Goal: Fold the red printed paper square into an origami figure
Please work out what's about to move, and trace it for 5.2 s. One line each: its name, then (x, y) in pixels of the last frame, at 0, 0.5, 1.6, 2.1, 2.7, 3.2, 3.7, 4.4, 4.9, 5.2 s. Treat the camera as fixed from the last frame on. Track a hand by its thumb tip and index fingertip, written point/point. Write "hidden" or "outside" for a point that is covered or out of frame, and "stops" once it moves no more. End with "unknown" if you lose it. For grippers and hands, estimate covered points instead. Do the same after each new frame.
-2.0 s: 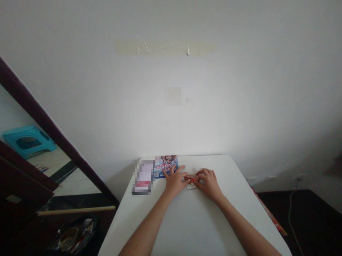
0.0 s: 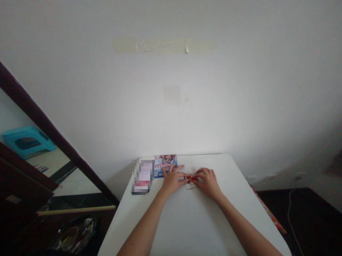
right hand: (194, 181)/(193, 178) (194, 181)/(193, 179) (192, 182)/(194, 178) (195, 183)/(193, 179) (201, 185)/(192, 177) (196, 182)/(192, 178) stops

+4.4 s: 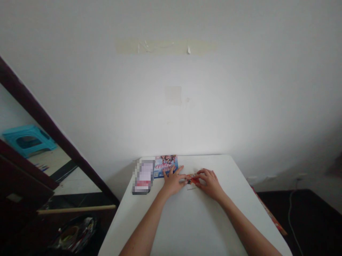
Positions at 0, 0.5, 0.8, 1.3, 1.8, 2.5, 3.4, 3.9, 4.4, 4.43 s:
left hand: (186, 183)/(190, 180) (187, 178)/(189, 175) (186, 178)/(187, 177) (186, 179)/(187, 178) (188, 184)/(187, 179) (192, 193)/(187, 178) (189, 185)/(188, 176) (187, 180)/(187, 177) (185, 176)/(186, 177) (185, 176)/(186, 176)

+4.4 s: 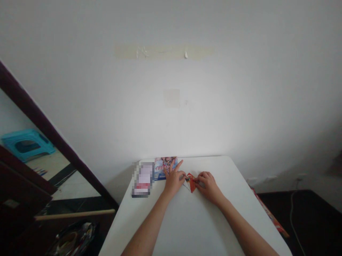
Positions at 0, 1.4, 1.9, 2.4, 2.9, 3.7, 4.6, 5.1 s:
red printed folded paper: (191, 183) (192, 184) (192, 184) (191, 180) (194, 175) (194, 175) (191, 182) (191, 181)
left hand: (184, 178)/(186, 178) (188, 183)/(188, 178) (187, 182)/(186, 179) (185, 178)/(184, 176) (185, 177)/(183, 172) (188, 178)/(190, 175) (191, 182)/(189, 179) (190, 183)/(189, 179)

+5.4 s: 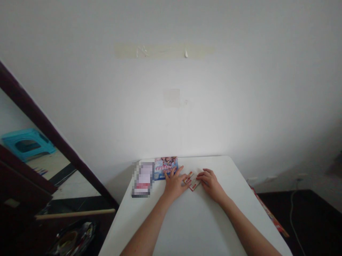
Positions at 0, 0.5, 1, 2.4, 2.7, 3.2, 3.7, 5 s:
left hand: (190, 183)/(189, 179) (192, 187)/(190, 177) stops
right hand: (202, 181)/(196, 179) (201, 181)/(197, 179) (199, 180)/(197, 179) (197, 178)/(197, 179) (196, 178)/(196, 179) (195, 177)/(196, 179) (196, 177)/(196, 179) (200, 175)/(198, 175)

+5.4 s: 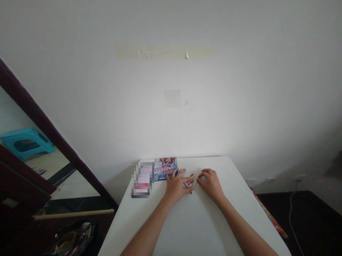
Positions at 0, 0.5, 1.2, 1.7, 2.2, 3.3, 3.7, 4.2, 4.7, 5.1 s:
right hand: (199, 179)/(199, 178) (199, 178)/(197, 175) (198, 178)/(195, 177) (196, 178)/(195, 178) (197, 176)/(196, 175) (195, 185)/(195, 181) (194, 187)/(196, 184) (195, 186)/(196, 182) (197, 186)/(194, 186) (196, 180)/(195, 180)

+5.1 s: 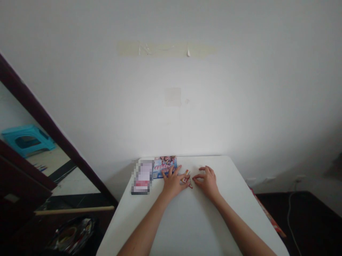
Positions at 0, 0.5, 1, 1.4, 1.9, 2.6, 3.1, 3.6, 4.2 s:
right hand: (195, 179)/(194, 179) (196, 175)/(194, 174) (196, 176)/(195, 175) (196, 176)/(195, 175) (196, 182)/(195, 175) (194, 188)/(195, 176) (197, 181)/(195, 177) (196, 184)/(195, 185) (197, 175)/(196, 175)

